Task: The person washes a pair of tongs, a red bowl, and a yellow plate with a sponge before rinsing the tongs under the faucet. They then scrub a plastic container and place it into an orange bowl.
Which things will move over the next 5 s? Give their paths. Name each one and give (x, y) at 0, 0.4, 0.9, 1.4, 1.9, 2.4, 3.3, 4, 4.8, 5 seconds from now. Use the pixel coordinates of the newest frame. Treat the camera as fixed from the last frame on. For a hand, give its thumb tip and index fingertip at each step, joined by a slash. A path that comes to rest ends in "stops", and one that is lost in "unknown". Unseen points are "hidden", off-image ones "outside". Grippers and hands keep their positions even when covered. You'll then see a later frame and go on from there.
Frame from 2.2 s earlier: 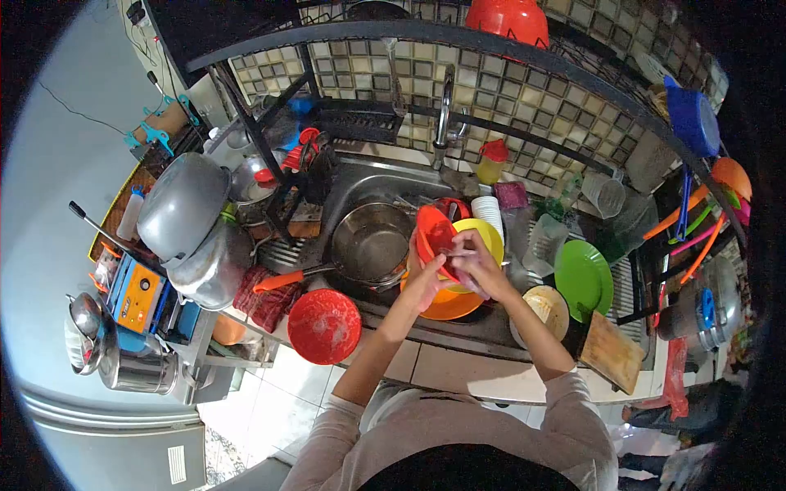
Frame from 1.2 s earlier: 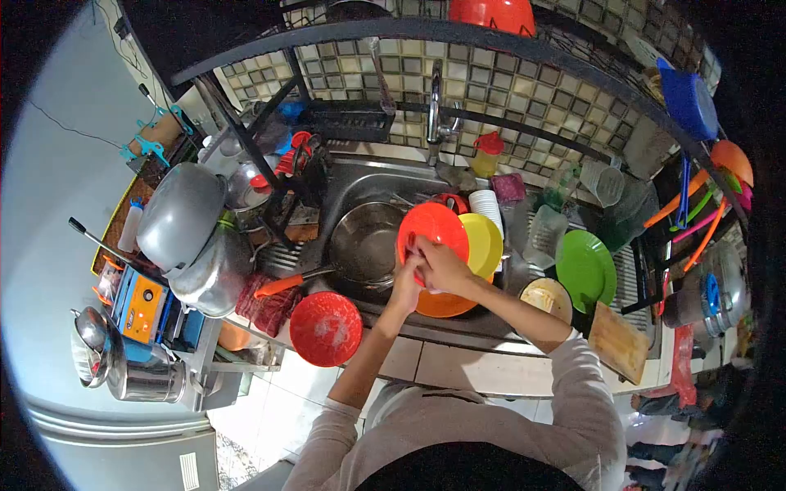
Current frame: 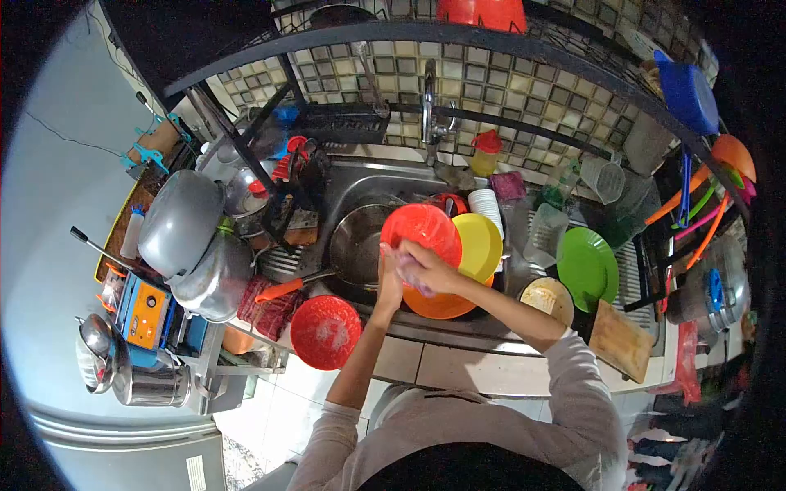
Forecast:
red plastic bowl: (421, 243) (415, 250) (417, 251) (421, 244) (420, 250) (325, 328) stops
pink sponge: (408, 264) (416, 280) (396, 245) (397, 231) (401, 247) (486, 254) (524, 247) (499, 200) (422, 227) (426, 231)
yellow plate: (474, 247) (474, 247) (474, 247) (474, 247) (474, 247) (455, 257) (476, 275) (438, 246) (400, 241) (400, 234)
left hand: (387, 246)/(407, 238) (371, 252)/(391, 238) (379, 249)/(400, 239) (386, 244)/(397, 233) (382, 250)/(394, 240) (294, 325)/(295, 321) (324, 327)/(311, 317) (414, 217)/(412, 212) (361, 237)/(357, 219) (365, 233)/(359, 213)
right hand: (405, 262)/(402, 255) (417, 279)/(404, 269) (404, 262)/(390, 249) (396, 247)/(393, 238) (399, 253)/(394, 240) (484, 255)/(477, 247) (519, 250)/(513, 245) (492, 206)/(490, 191) (420, 236)/(416, 226) (423, 236)/(425, 228)

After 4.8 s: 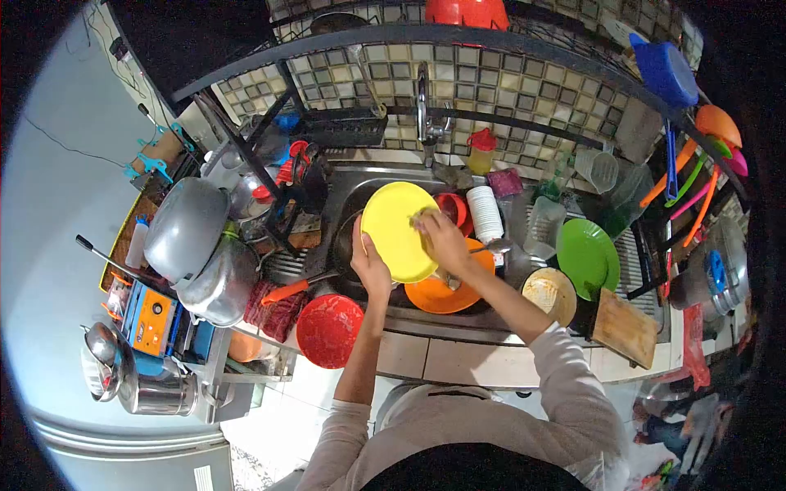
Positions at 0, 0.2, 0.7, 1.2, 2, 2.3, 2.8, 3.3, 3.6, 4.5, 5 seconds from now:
pink sponge: (422, 222) (427, 226) (430, 223) (411, 208) (402, 260) (402, 262) (421, 206) (442, 234) (444, 216) (428, 210) (425, 206)
yellow plate: (402, 232) (400, 225) (406, 229) (396, 221) (397, 217) (404, 222) (441, 233) (432, 243) (442, 244) (453, 223) (447, 221)
left hand: (364, 232)/(359, 216) (368, 227)/(361, 210) (375, 232)/(366, 216) (361, 231)/(366, 227) (355, 231)/(366, 226) (364, 234)/(372, 230) (398, 213)/(405, 221) (401, 209)/(404, 224) (403, 211)/(409, 226) (409, 195)/(416, 208) (410, 206)/(411, 209)
right hand: (421, 231)/(417, 221) (424, 231)/(425, 223) (430, 229)/(426, 222) (413, 225)/(408, 214) (406, 269)/(401, 260) (406, 276)/(397, 266) (417, 213)/(418, 204) (435, 242)/(432, 234) (444, 231)/(437, 220) (421, 230)/(418, 210) (419, 227)/(418, 197)

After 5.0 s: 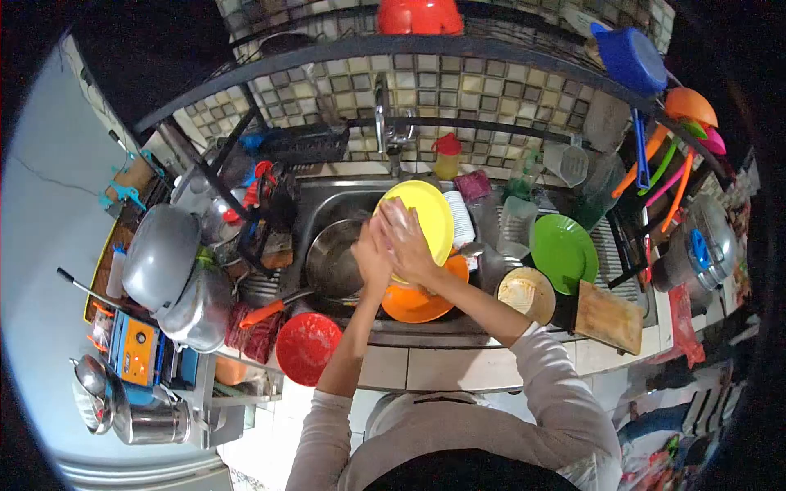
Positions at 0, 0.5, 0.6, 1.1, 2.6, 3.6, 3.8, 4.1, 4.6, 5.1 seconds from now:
pink sponge: (391, 218) (428, 232) (443, 239) (417, 259) (378, 270) (385, 241) (389, 219) (390, 213) (380, 238) (440, 250)
yellow plate: (414, 231) (383, 222) (382, 223) (400, 234) (387, 236) (376, 235) (403, 242) (401, 244) (395, 247) (296, 339)
left hand: (374, 220)/(376, 222) (343, 229)/(350, 229) (345, 234)/(348, 231) (372, 261)/(365, 254) (340, 248)/(347, 238) (347, 249)/(343, 238) (363, 249)/(365, 244) (358, 249)/(362, 248) (346, 240)/(358, 241) (274, 312)/(275, 311)
right hand: (386, 240)/(382, 210) (432, 232)/(422, 221) (455, 234)/(439, 226) (408, 263)/(413, 227) (381, 282)/(376, 273) (385, 243)/(377, 227) (383, 229)/(380, 219) (391, 229)/(379, 221) (385, 252)/(375, 245) (436, 244)/(434, 233)

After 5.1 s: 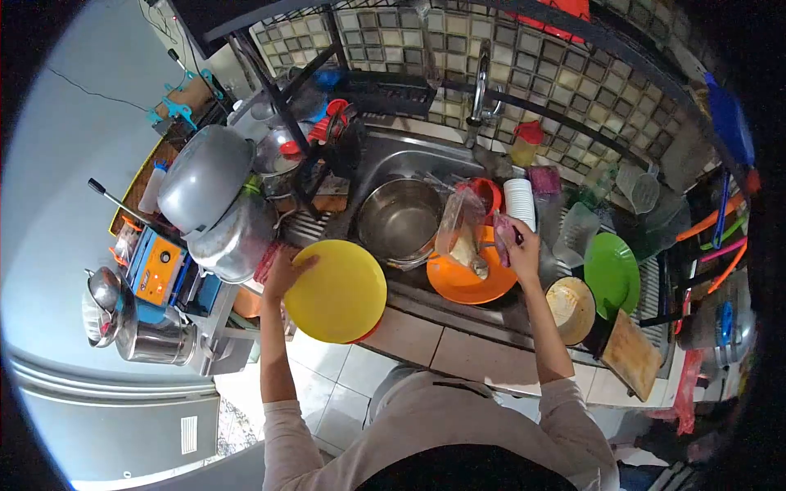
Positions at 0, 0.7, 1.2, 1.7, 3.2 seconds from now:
pink sponge: (505, 237) (516, 267) (497, 264) (504, 249) (507, 264)
clear plastic container: (461, 225) (461, 225) (462, 224) (478, 212) (444, 204)
left hand: (317, 258)/(318, 256) (387, 222)/(388, 211) (470, 213)/(459, 199) (473, 202)/(459, 187) (425, 178)/(417, 175)
right hand: (502, 229)/(503, 217) (494, 266)/(500, 258) (477, 257)/(489, 254) (492, 251)/(501, 243) (493, 258)/(499, 247)

